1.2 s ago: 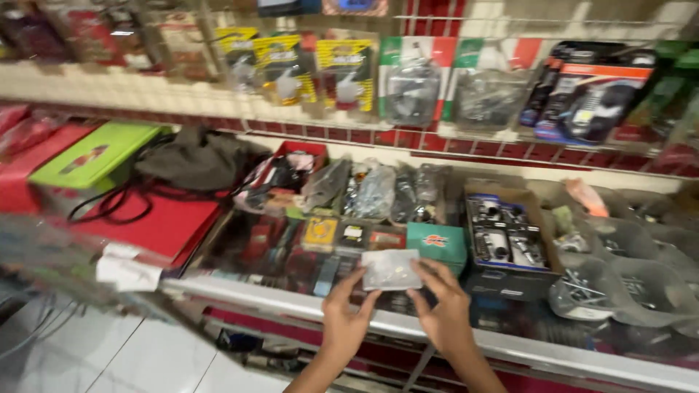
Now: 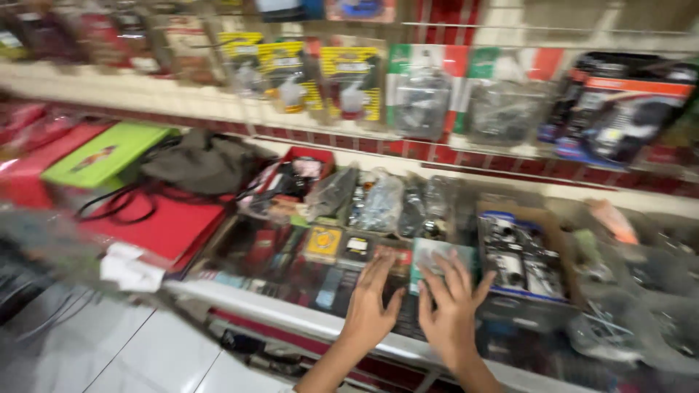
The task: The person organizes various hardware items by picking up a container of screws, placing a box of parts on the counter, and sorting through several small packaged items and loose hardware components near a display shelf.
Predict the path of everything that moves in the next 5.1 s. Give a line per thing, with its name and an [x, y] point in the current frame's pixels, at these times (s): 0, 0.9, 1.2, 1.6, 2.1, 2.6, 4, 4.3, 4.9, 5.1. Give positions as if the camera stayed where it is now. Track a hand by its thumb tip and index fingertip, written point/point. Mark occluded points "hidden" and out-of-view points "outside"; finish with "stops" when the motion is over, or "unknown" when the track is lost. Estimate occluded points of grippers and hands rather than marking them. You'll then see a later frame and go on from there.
left hand: [400, 289]/[391, 255] outside outside outside outside outside unknown
right hand: [422, 285]/[421, 267] outside unknown

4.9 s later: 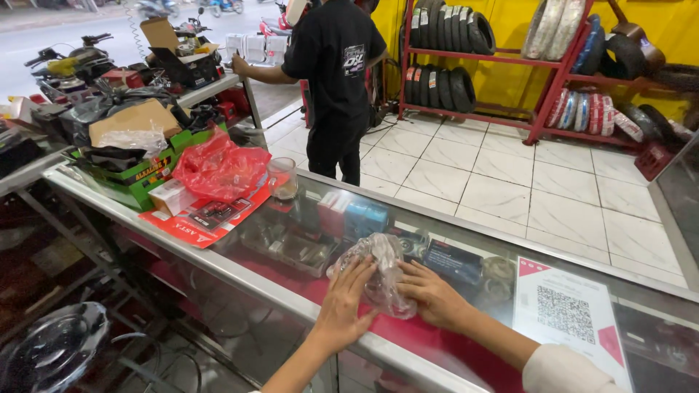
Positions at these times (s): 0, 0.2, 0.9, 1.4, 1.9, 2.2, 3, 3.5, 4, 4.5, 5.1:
clear plastic bag of metal bolts: [375, 272] [367, 269] [361, 270] [366, 265] [365, 256] [348, 265] [17, 274] outside outside outside outside
left hand: [376, 311]/[373, 264] [378, 315]/[379, 275] [371, 281]/[371, 276] [389, 314]/[383, 275] [381, 295]/[383, 281] [362, 303]/[366, 287] [116, 304]/[96, 295] outside outside outside outside
right hand: [409, 297]/[393, 286] [408, 296]/[393, 289] [392, 284]/[387, 267] [390, 274]/[392, 268] [396, 284]/[386, 272] [381, 288]/[369, 280] [127, 294]/[117, 287] outside outside outside outside

